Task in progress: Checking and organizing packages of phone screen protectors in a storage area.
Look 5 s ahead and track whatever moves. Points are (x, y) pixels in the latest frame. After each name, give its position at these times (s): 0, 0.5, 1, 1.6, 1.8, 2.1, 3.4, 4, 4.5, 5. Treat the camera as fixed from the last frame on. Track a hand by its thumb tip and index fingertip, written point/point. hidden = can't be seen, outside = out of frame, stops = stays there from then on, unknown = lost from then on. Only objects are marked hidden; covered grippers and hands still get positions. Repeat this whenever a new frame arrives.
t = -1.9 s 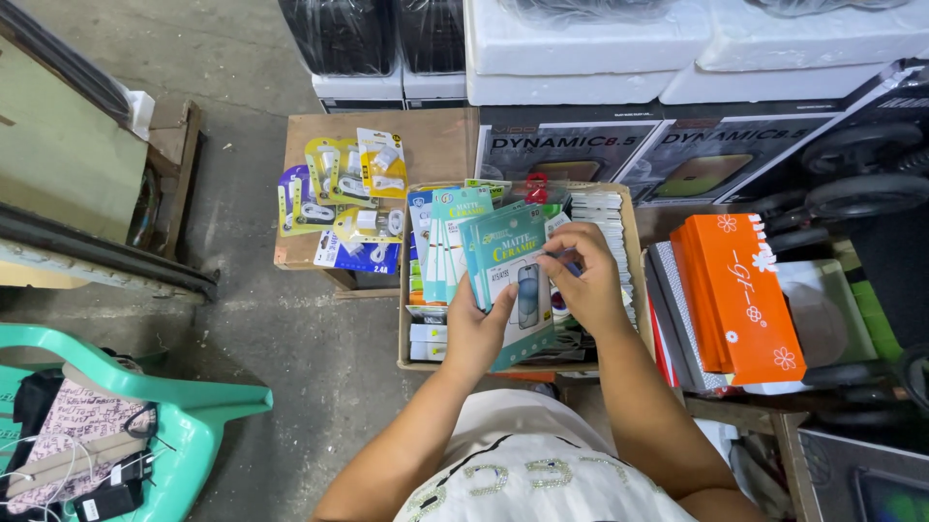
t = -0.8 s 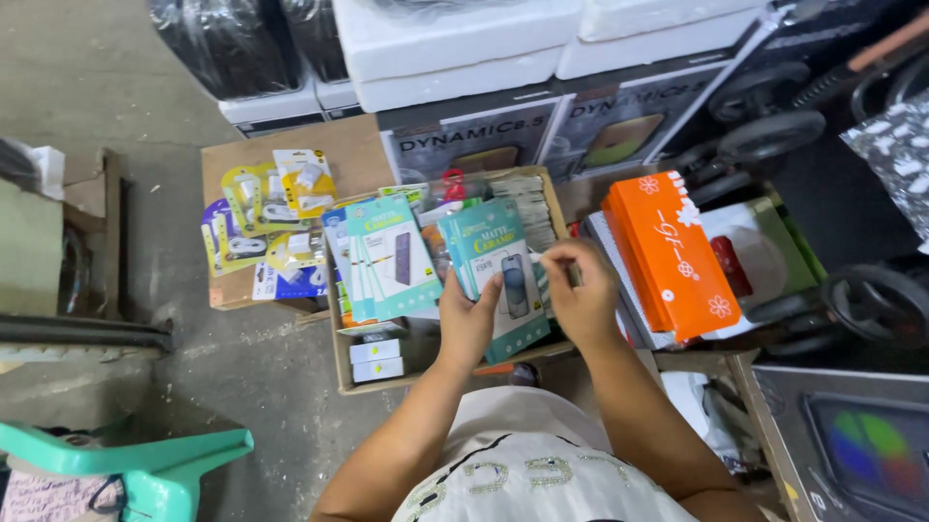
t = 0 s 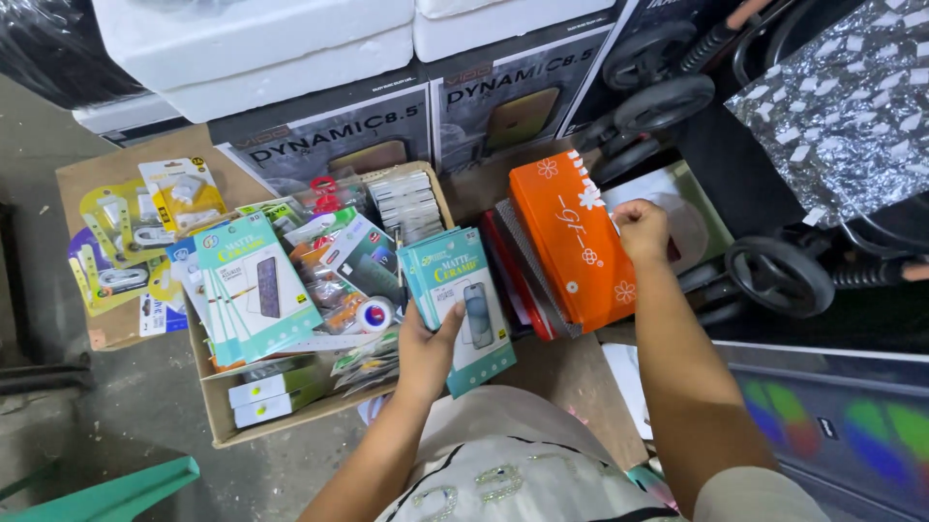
stack of teal screen protector packs: (457, 307) (456, 301) (459, 299) (451, 292) (430, 299) (459, 285) (437, 272) (446, 274) (453, 273) (473, 273)
left hand: (459, 305)/(449, 291) (457, 301)/(445, 288) (461, 298)/(448, 284) (449, 286)/(443, 274) (413, 284)/(422, 274) (433, 276)/(440, 262) (434, 272)/(437, 255) (439, 277)/(443, 260) (449, 283)/(449, 267) (468, 277)/(466, 264)
right hand: (615, 214)/(617, 209) (611, 212)/(628, 188) (607, 211)/(621, 188) (494, 264)/(491, 238) (513, 240)/(517, 220) (498, 245)/(490, 228) (441, 282)/(430, 248) (450, 273)/(447, 244) (454, 261)/(461, 254) (474, 266)/(479, 261)

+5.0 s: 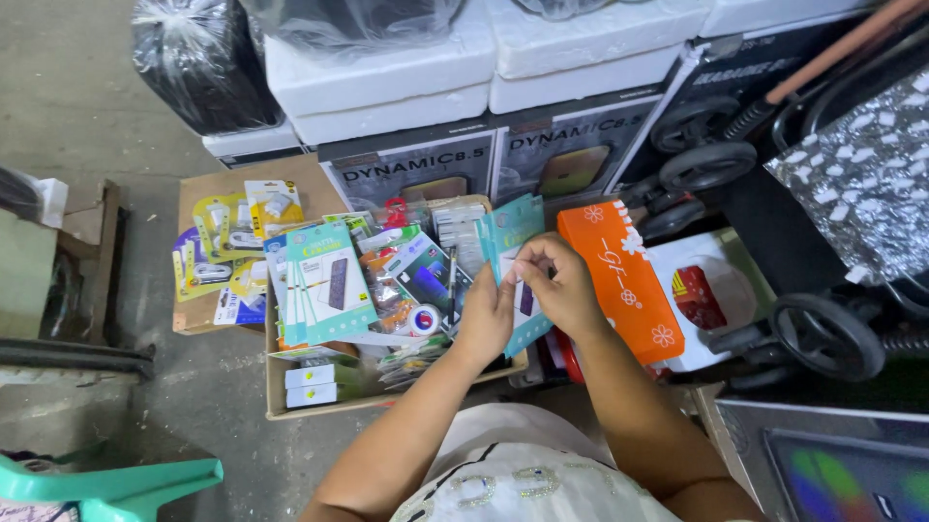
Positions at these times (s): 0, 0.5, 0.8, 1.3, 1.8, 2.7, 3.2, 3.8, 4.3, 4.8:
stack of teal screen protector packs: (517, 271) (497, 292) (498, 296) (494, 297) (498, 299) (498, 293) (483, 284) stops
left hand: (512, 273)/(511, 264) (489, 286)/(489, 278) (488, 290)/(488, 282) (485, 293)/(481, 279) (494, 290)/(493, 281) (497, 298)/(437, 246) (492, 293)/(482, 274) stops
right hand: (518, 265)/(523, 261) (655, 266)/(663, 256) (653, 259)/(656, 258) (651, 259)/(653, 257) (624, 241)/(637, 232) (536, 271)/(520, 261) (512, 274)/(509, 254) (512, 281)/(511, 252) (511, 275)/(513, 258) (514, 271)/(515, 257)

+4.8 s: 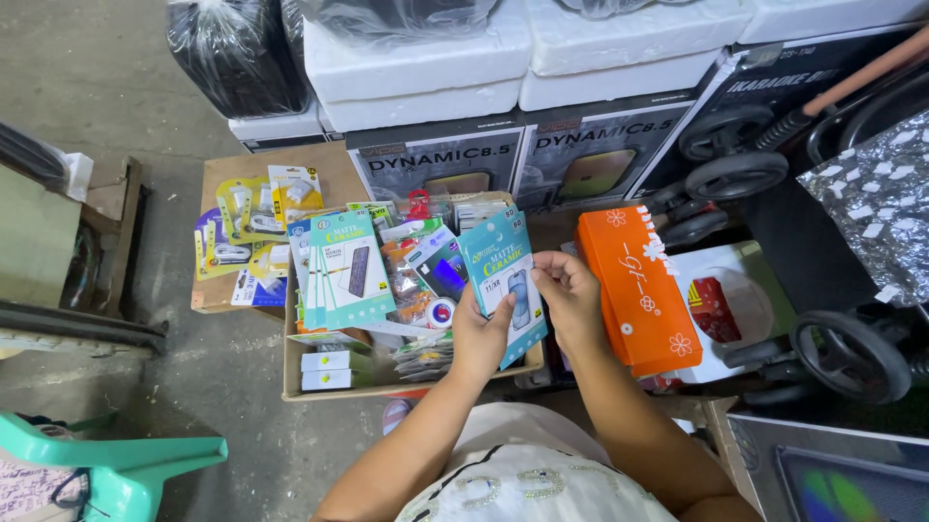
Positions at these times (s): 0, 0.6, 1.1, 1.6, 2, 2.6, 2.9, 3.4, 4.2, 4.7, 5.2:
left hand: (514, 294)/(504, 275) (513, 300)/(503, 279) (511, 298)/(499, 275) (512, 291)/(502, 271) (518, 293)/(509, 279) (520, 290)/(511, 277) (519, 289)/(509, 277) (523, 294)/(514, 282) (526, 288)/(516, 275) (499, 282)/(499, 275) (505, 285)/(505, 269)
right hand: (534, 273)/(536, 260) (531, 265)/(533, 263) (531, 268)/(539, 261) (560, 272)/(565, 269) (678, 270)/(683, 269) (669, 273)/(685, 270) (669, 273)/(686, 269) (666, 276)/(689, 268) (547, 295)/(555, 280) (567, 276)/(567, 255) (550, 273)/(540, 258)

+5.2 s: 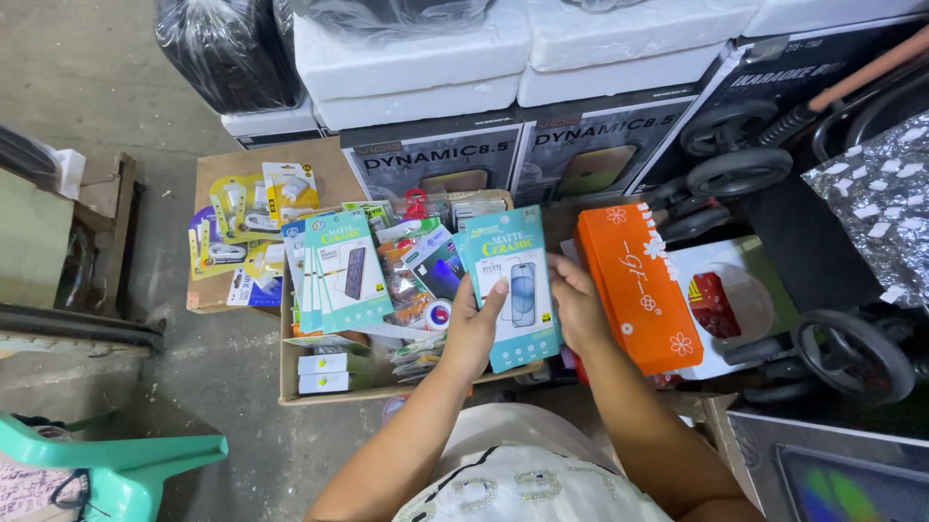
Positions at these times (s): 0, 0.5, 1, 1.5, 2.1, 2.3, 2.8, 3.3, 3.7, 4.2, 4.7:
stack of teal screen protector packs: (511, 287) (504, 276) (511, 276) (517, 275) (512, 289) (516, 289) (515, 288) (515, 288) (513, 290) (515, 298) (489, 297)
teal matte ceramic screen protector pack: (514, 287) (511, 279) (518, 279) (524, 278) (517, 289) (521, 289) (518, 288) (518, 289) (516, 289) (521, 297) (605, 258)
left hand: (502, 283)/(502, 266) (508, 292)/(499, 274) (516, 293)/(504, 276) (522, 294)/(511, 276) (517, 288)/(508, 275) (521, 289)/(513, 276) (518, 288)/(509, 278) (518, 288)/(510, 280) (515, 289)/(507, 279) (520, 295)/(509, 278) (483, 288)/(481, 279)
right hand: (548, 270)/(538, 254) (540, 269)/(541, 257) (540, 263)/(545, 261) (545, 267)/(553, 261) (673, 272)/(679, 275) (676, 284)/(685, 287) (670, 282)/(680, 285) (670, 280)/(679, 284) (681, 283)/(699, 276) (574, 274)/(578, 259) (618, 255)/(624, 235)

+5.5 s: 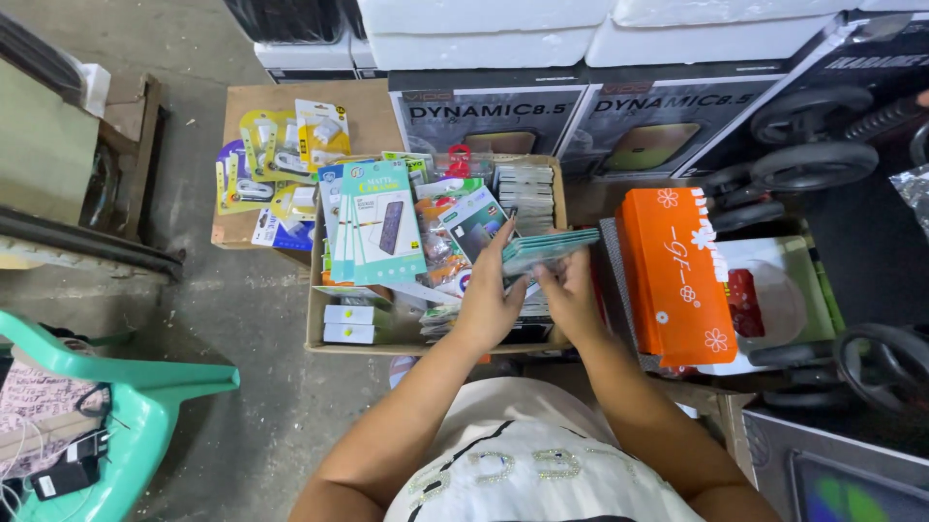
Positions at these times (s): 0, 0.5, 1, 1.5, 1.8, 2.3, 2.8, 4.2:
stack of teal screen protector packs: (549, 249) (559, 226) (363, 247) (359, 253) (390, 249) (483, 253) (513, 249) (414, 234)
left hand: (525, 282)/(507, 221) (468, 274)/(463, 254) (361, 275)/(356, 259) (353, 280)/(348, 258) (381, 277)/(375, 253) (470, 278)/(466, 250) (501, 281)/(495, 265) (418, 261)/(404, 247)
right hand: (536, 268)/(551, 234) (562, 250)/(567, 226) (448, 233)/(456, 222) (459, 228)/(465, 228) (477, 224)/(475, 223) (662, 280)/(672, 282) (711, 274)/(718, 274) (550, 246)/(560, 250)

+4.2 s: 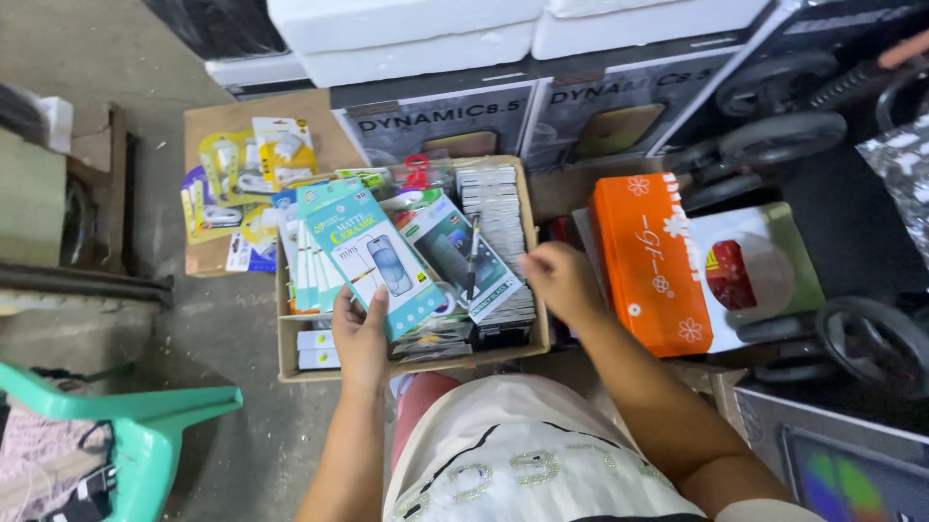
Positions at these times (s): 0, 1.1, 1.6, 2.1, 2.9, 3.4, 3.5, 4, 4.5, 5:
stack of teal screen protector packs: (374, 264) (399, 265) (430, 228) (425, 215) stops
white label roll: (438, 303) (438, 303) (438, 303) (440, 296) (420, 275) (355, 210) (340, 182) (275, 138) (296, 172) (285, 174)
black pen: (473, 258) (492, 257) (508, 248) (534, 270) (491, 263) (403, 239) (379, 219) (309, 173) (346, 215) (367, 221)
left hand: (381, 293)/(367, 277) (400, 288)/(383, 271) (425, 253)/(397, 228) (450, 292)/(433, 296) (420, 284)/(412, 279) (324, 235)/(332, 223) (308, 212)/(317, 202) (243, 156)/(263, 140) (244, 174)/(273, 169) (209, 178)/(249, 162)
right hand: (521, 261)/(532, 264) (467, 267)/(476, 243) (478, 248)/(500, 226) (509, 261)/(518, 236) (456, 249)/(464, 230) (351, 229)/(355, 202) (319, 215)/(330, 176) (243, 175)/(249, 117) (288, 217)/(307, 179) (316, 221)/(330, 195)

